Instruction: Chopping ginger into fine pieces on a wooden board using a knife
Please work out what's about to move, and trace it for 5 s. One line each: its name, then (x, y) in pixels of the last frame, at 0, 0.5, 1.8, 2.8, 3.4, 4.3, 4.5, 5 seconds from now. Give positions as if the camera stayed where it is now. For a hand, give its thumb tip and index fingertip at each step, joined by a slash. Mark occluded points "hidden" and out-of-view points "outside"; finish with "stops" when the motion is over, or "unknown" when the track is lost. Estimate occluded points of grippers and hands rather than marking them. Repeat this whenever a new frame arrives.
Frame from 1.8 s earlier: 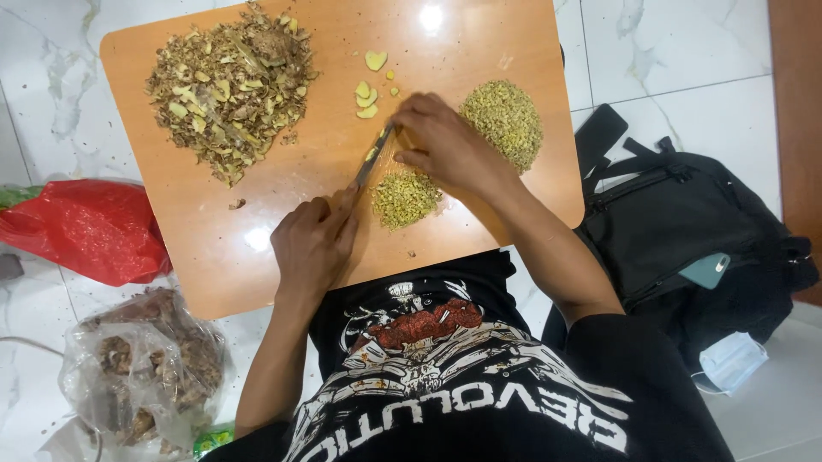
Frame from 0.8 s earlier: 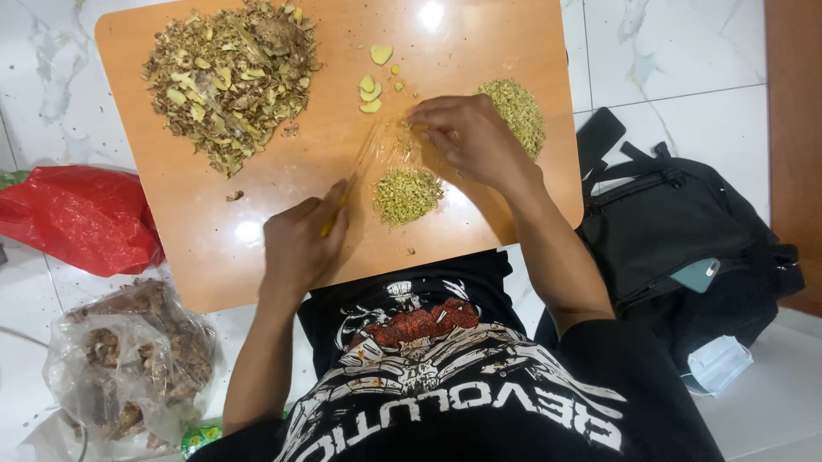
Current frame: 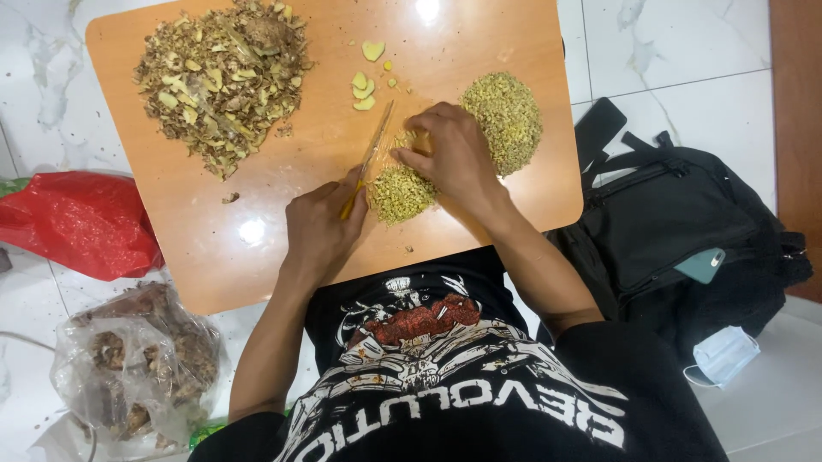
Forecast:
small knife with yellow handle: (366, 163) (373, 167) (384, 161) stops
left hand: (364, 191)/(365, 171) (368, 192)/(371, 171) (369, 197)/(380, 170) (368, 196)/(377, 177) (368, 195)/(381, 171) stops
right hand: (404, 150)/(409, 128) (400, 144)/(400, 128) (435, 134)/(427, 127) (412, 145)/(413, 138) (408, 141)/(404, 138) (417, 139)/(415, 139) (415, 138)/(413, 138) (407, 141)/(409, 140)

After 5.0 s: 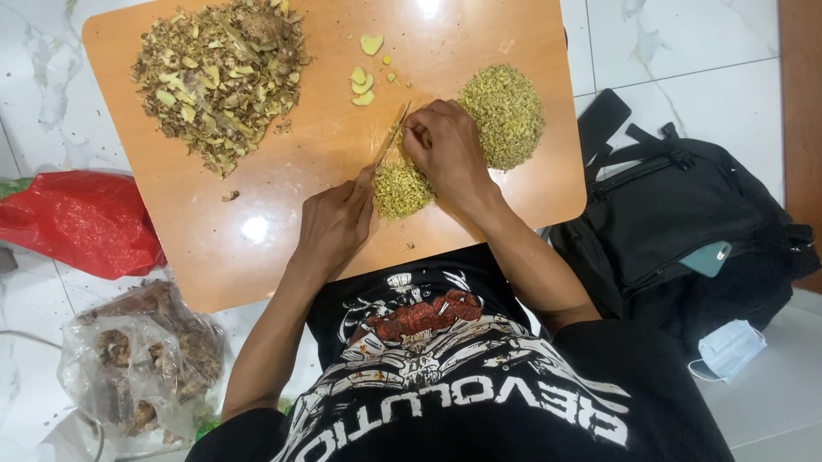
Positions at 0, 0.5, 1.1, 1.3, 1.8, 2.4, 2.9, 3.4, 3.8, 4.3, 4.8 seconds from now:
small knife with yellow handle: (380, 155) (380, 162) (370, 156) (364, 158) (312, 157) (321, 162) (361, 164) (365, 166) (367, 167) (371, 162) (377, 155)
small oval ginger slice: (362, 86) (362, 86) (362, 86) (362, 86) (354, 68) (365, 39) (395, 128) (396, 127) stops
left hand: (370, 190)/(376, 163) (368, 199)/(376, 175) (335, 189)/(332, 186) (329, 183)/(345, 169) (301, 199)/(298, 164) (310, 200)/(312, 170) (344, 201)/(350, 162) (350, 198)/(359, 159) (348, 205)/(361, 170) (355, 195)/(368, 163) (363, 189)/(373, 157)
right hand: (406, 135)/(408, 133) (411, 133)/(409, 141) (439, 132)/(426, 126) (431, 122)/(417, 117) (358, 77)/(352, 79) (360, 46)/(359, 47) (406, 137)/(401, 129) (404, 138)/(396, 134) stops

